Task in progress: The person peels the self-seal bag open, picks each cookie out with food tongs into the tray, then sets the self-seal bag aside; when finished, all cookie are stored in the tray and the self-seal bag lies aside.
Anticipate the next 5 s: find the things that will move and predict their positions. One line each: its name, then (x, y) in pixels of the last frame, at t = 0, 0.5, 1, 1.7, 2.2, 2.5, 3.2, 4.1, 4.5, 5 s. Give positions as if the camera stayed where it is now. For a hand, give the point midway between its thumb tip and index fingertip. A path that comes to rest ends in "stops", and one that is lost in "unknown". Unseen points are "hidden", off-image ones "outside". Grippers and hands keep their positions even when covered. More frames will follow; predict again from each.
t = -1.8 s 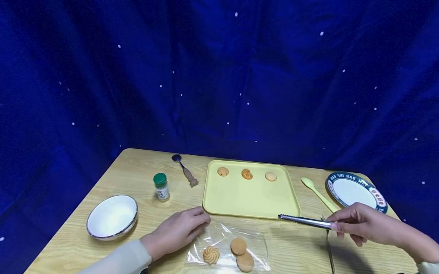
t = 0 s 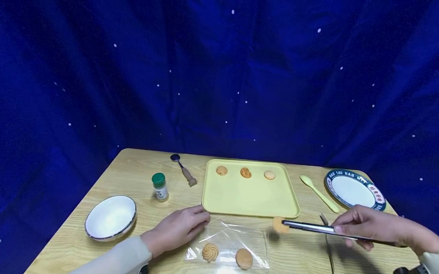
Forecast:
metal food tongs: (333, 231) (284, 198) (258, 189) (256, 196) (256, 197) (270, 190) (325, 235) (294, 255) (295, 257) (294, 254)
plain round cookie: (281, 225) (244, 193) (225, 185) (223, 191) stops
right hand: (333, 230) (284, 200) (260, 191) (262, 193) (256, 197) (269, 191) (327, 234) (300, 254) stops

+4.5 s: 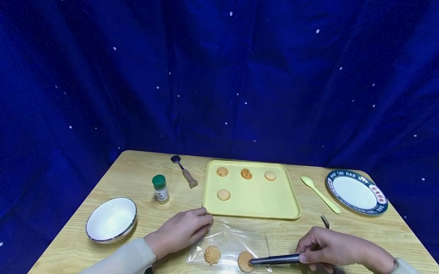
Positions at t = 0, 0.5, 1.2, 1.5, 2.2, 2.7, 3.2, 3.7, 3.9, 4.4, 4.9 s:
metal food tongs: (296, 259) (295, 255) (293, 257) (304, 249) (331, 224) (299, 197) (285, 199) (287, 205) (287, 206) (304, 209) (321, 238)
chocolate chip cookie: (246, 262) (246, 262) (244, 264) (252, 252) (278, 215) (258, 188) (251, 191) (250, 195) stops
right hand: (301, 256) (300, 253) (300, 255) (310, 249) (331, 226) (297, 199) (289, 200) (286, 205) (284, 206) (302, 210) (320, 237)

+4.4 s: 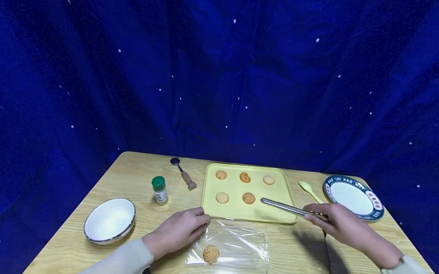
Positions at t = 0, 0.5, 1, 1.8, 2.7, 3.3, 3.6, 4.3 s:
metal food tongs: (302, 212) (319, 242) (283, 244) (253, 251) (304, 247) (316, 218) (304, 212) (312, 210)
swirl butter cookie: (211, 254) (211, 254) (211, 254) (213, 254) (261, 241) (278, 202) (271, 198) (271, 198)
right hand: (300, 213) (318, 241) (280, 242) (256, 249) (303, 246) (313, 217) (301, 210) (307, 210)

